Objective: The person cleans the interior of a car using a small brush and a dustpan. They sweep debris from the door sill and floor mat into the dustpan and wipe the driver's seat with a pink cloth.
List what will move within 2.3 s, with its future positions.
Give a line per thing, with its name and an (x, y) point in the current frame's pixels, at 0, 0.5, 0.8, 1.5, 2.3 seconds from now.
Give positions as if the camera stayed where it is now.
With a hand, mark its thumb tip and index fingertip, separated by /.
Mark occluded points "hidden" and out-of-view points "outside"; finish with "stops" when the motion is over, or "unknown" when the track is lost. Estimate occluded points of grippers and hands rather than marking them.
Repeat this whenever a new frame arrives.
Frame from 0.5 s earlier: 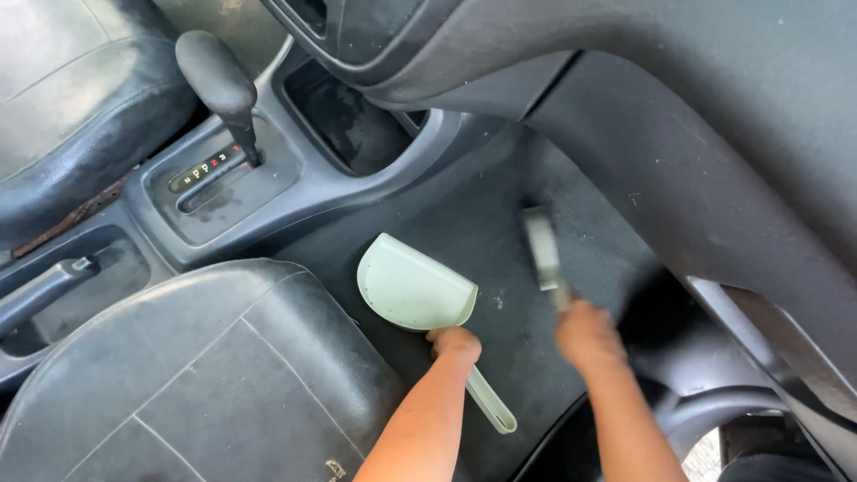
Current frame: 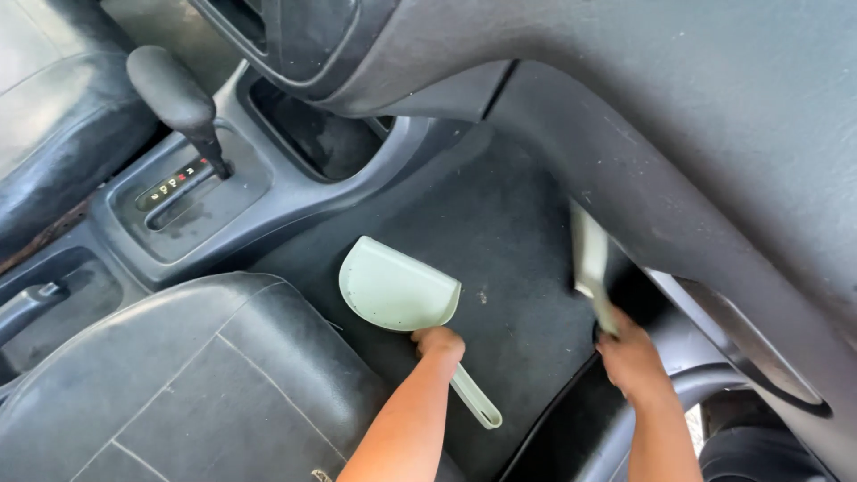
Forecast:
pale green dustpan: (403, 296) (399, 291) (406, 291) (406, 295) (422, 303)
pale green hand brush: (591, 268) (473, 264) (632, 284) (503, 201) (520, 288)
left hand: (455, 343)/(417, 344) (444, 343)/(420, 337) (451, 340)/(421, 339) (440, 341)/(423, 339) (453, 352)/(457, 353)
right hand: (604, 343)/(598, 321) (526, 338)/(515, 308) (622, 323)/(626, 311) (546, 256)/(535, 241) (559, 395)/(560, 354)

